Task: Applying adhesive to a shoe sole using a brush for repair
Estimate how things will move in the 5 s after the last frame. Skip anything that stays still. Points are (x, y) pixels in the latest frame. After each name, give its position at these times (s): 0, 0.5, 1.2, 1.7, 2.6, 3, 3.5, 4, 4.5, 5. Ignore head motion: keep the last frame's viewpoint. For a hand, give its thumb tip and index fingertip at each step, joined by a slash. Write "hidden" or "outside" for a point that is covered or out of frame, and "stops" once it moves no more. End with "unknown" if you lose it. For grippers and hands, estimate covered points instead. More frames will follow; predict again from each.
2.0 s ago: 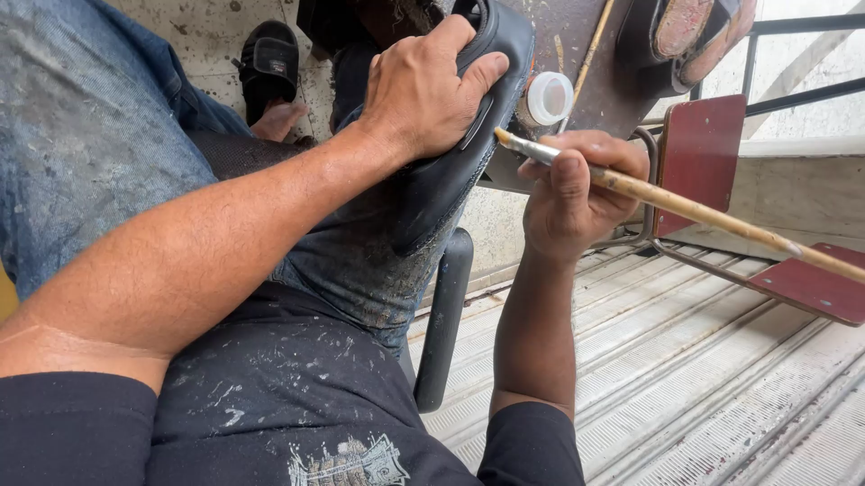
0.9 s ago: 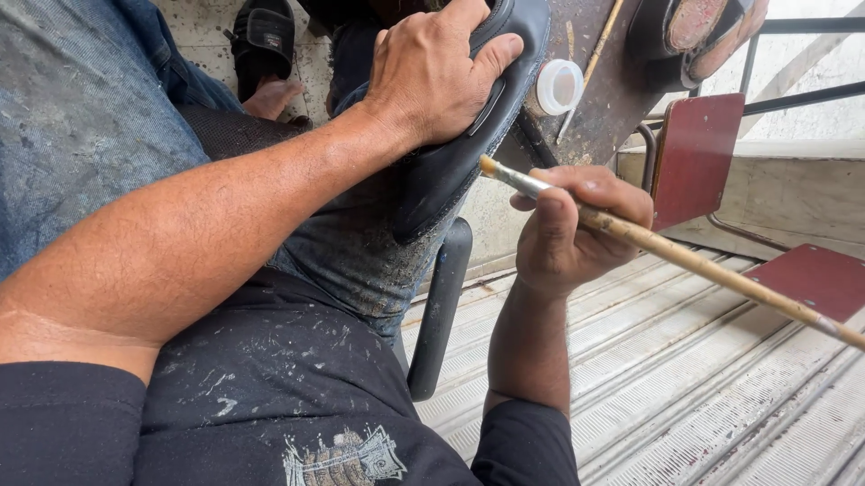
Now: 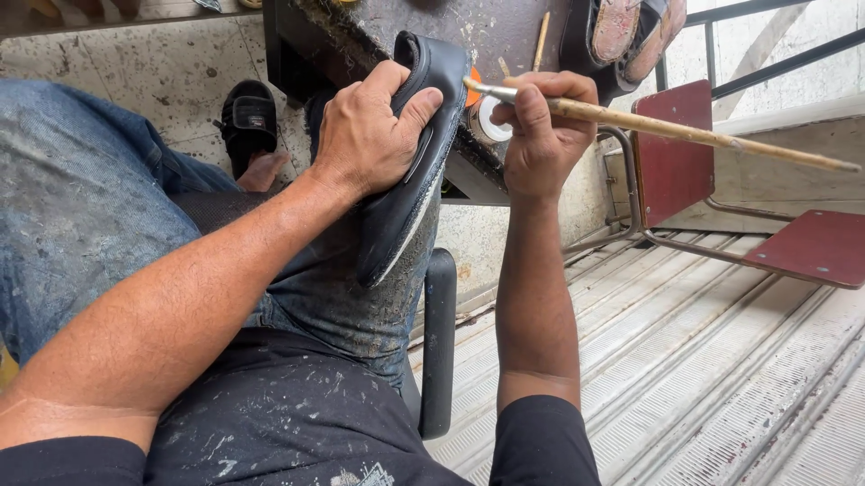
black shoe with white underside: (420, 162) (419, 163) (418, 169) (421, 172) (413, 163) (407, 164) (390, 163) (279, 207) (217, 227) (238, 235)
long wooden-handled brush: (660, 127) (667, 117) (613, 163) (570, 302) (687, 137) (631, 171) (574, 258) (500, 247) (478, 291) (500, 376)
left hand: (434, 92)/(407, 92) (434, 92)/(409, 93) (435, 93)/(408, 97) (436, 93)/(406, 93) (360, 238)/(387, 177) (368, 222)/(388, 168) (400, 215)/(396, 159) (263, 256)/(272, 206) (203, 271)/(224, 234) (219, 266)/(233, 243)
right hand: (525, 85)/(541, 91) (532, 71)/(548, 73) (512, 153)/(530, 145) (418, 313)/(437, 301) (538, 115)/(549, 114) (582, 121)/(576, 144) (455, 244)/(474, 224) (398, 248)/(411, 228) (348, 268)/(370, 251) (337, 340)/(375, 316)

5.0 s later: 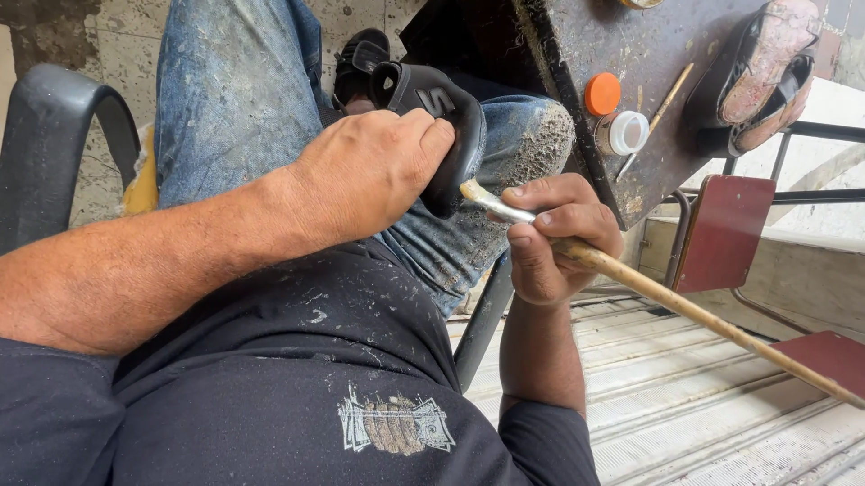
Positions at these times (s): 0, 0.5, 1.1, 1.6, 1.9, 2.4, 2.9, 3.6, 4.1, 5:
black shoe with white underside: (446, 128) (448, 113) (455, 116) (469, 119) (471, 126) (459, 134) (464, 128) (420, 127) (434, 124) (474, 117)
long wooden-handled brush: (662, 293) (672, 242) (690, 219) (695, 207) (691, 208) (664, 289) (696, 213) (802, 166) (772, 187) (703, 195)
left hand: (421, 147)/(436, 134) (431, 145)/(445, 128) (433, 150)/(451, 131) (446, 143)/(463, 131) (445, 150)/(463, 138) (433, 156)/(439, 159) (426, 151)/(435, 151) (388, 149)/(393, 126) (404, 149)/(409, 122) (438, 130)/(448, 131)
right hand: (521, 231)/(550, 226) (546, 213)/(574, 205) (569, 171)/(595, 167) (569, 191)/(594, 184) (572, 165)/(596, 159) (532, 247)/(557, 251) (575, 164)/(599, 163) (652, 135)/(663, 129) (688, 132)/(696, 138) (577, 164)/(600, 155)

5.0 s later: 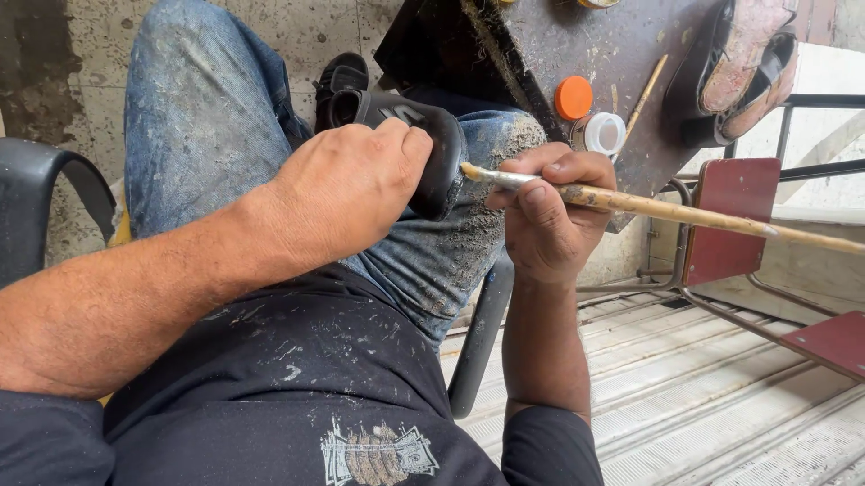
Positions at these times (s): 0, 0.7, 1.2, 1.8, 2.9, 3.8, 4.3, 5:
black shoe with white underside: (430, 146) (455, 158) (463, 149) (449, 104) (450, 126) (461, 162) (447, 179) (412, 175)
long wooden-handled brush: (662, 209) (688, 278) (648, 337) (700, 240) (688, 193) (689, 258) (732, 313) (748, 293)
left hand: (395, 163)/(406, 162) (410, 187)/(422, 164) (416, 181)/(420, 164) (427, 137)/(443, 111) (435, 158)/(453, 135) (417, 166)/(428, 161) (422, 169)/(425, 163) (467, 155)/(453, 153)
right hand: (532, 187)/(555, 175) (535, 220)/(560, 222) (513, 241)/(532, 251) (569, 208)/(604, 199) (565, 168)/(592, 158) (544, 228)/(578, 220) (555, 226)/(592, 228) (553, 216)/(583, 216)

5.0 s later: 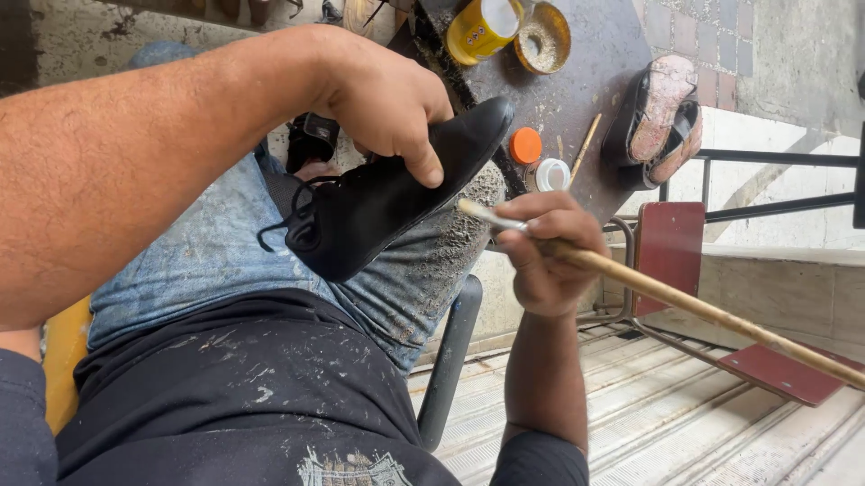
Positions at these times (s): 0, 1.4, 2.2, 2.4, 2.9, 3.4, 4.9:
black shoe with white underside: (385, 200) (413, 252) (415, 255) (412, 255) (393, 242) (403, 241) (405, 256)
long wooden-handled brush: (662, 293) (646, 290) (652, 259) (678, 269) (692, 215) (671, 230) (627, 270)
left hand: (434, 183)/(422, 182) (475, 224)/(451, 224) (475, 221)/(443, 216) (467, 221)/(442, 221) (410, 206)/(418, 225) (417, 197)/(440, 195) (430, 205)/(448, 204)
right hand: (508, 235)/(532, 234) (550, 238)/(568, 239) (551, 210)/(570, 217) (580, 181)/(591, 187) (563, 177)/(571, 175) (606, 182)/(613, 194) (480, 261)/(503, 264)

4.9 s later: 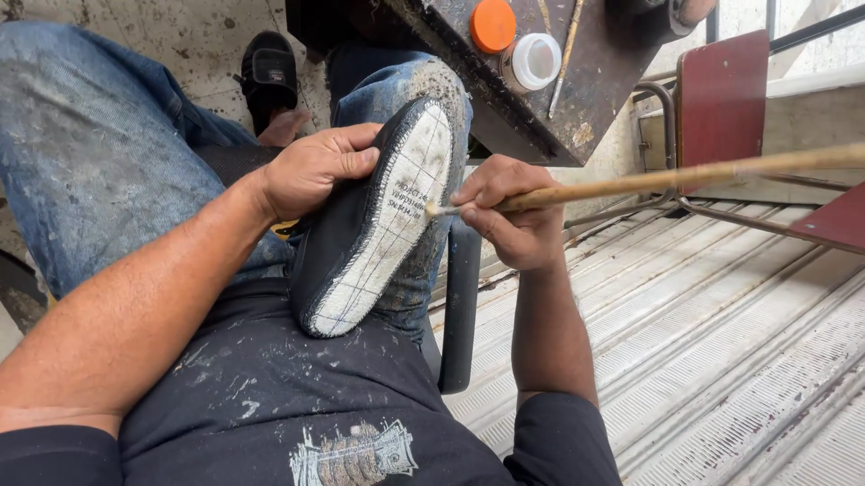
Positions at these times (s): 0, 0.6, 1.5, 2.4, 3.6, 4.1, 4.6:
black shoe with white underside: (374, 219) (380, 223) (331, 210) (350, 233) (356, 240) (348, 243) (337, 230)
long wooden-handled brush: (649, 181) (628, 143) (750, 59) (641, 183) (645, 190) (597, 230) (565, 295)
left hand: (386, 150)/(410, 141) (392, 152)/(414, 145) (347, 128)/(379, 113) (379, 166)/(403, 125) (385, 181)/(406, 128) (379, 171)/(402, 140) (367, 155)/(381, 157)
right hand: (456, 210)/(485, 207) (477, 106)/(501, 114) (560, 63)/(564, 54) (546, 173)/(572, 149) (511, 169)/(532, 157) (462, 201)/(492, 198) (403, 246)/(426, 242)

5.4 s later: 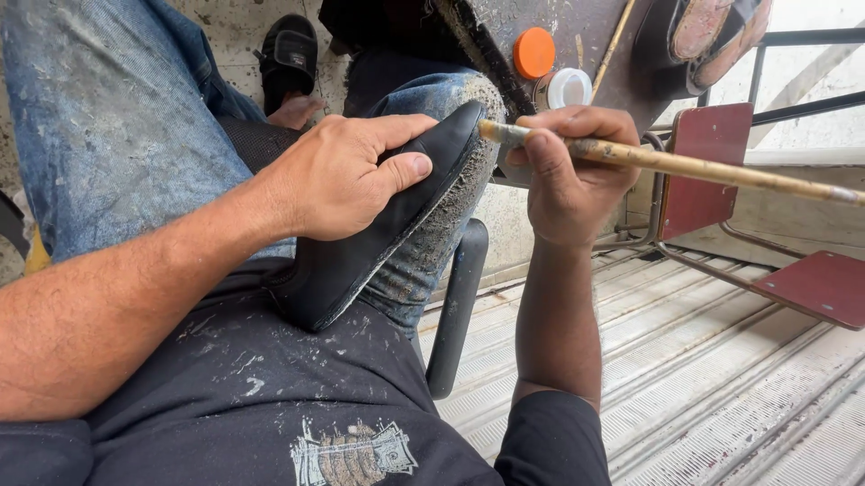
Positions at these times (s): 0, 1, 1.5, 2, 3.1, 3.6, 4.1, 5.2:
black shoe with white underside: (381, 223) (367, 216) (363, 213) (361, 212) (390, 186) (386, 106) (289, 103) (262, 161)
long wooden-handled brush: (673, 163) (564, 303) (560, 272) (593, 261) (744, 201) (776, 114) (731, 150) (513, 272)
left hand: (422, 160)/(452, 142) (406, 148)/(414, 154) (400, 144)/(408, 146) (402, 142)/(411, 149) (397, 126)/(412, 78) (364, 161)/(381, 80) (288, 188)/(273, 86) (280, 185)/(235, 153)
right hand: (538, 132)/(568, 128) (418, 253)/(443, 255) (421, 239)/(455, 233) (431, 225)/(463, 226) (595, 128)/(613, 140) (600, 97)/(609, 93) (645, 90)/(647, 110) (314, 212)/(343, 228)

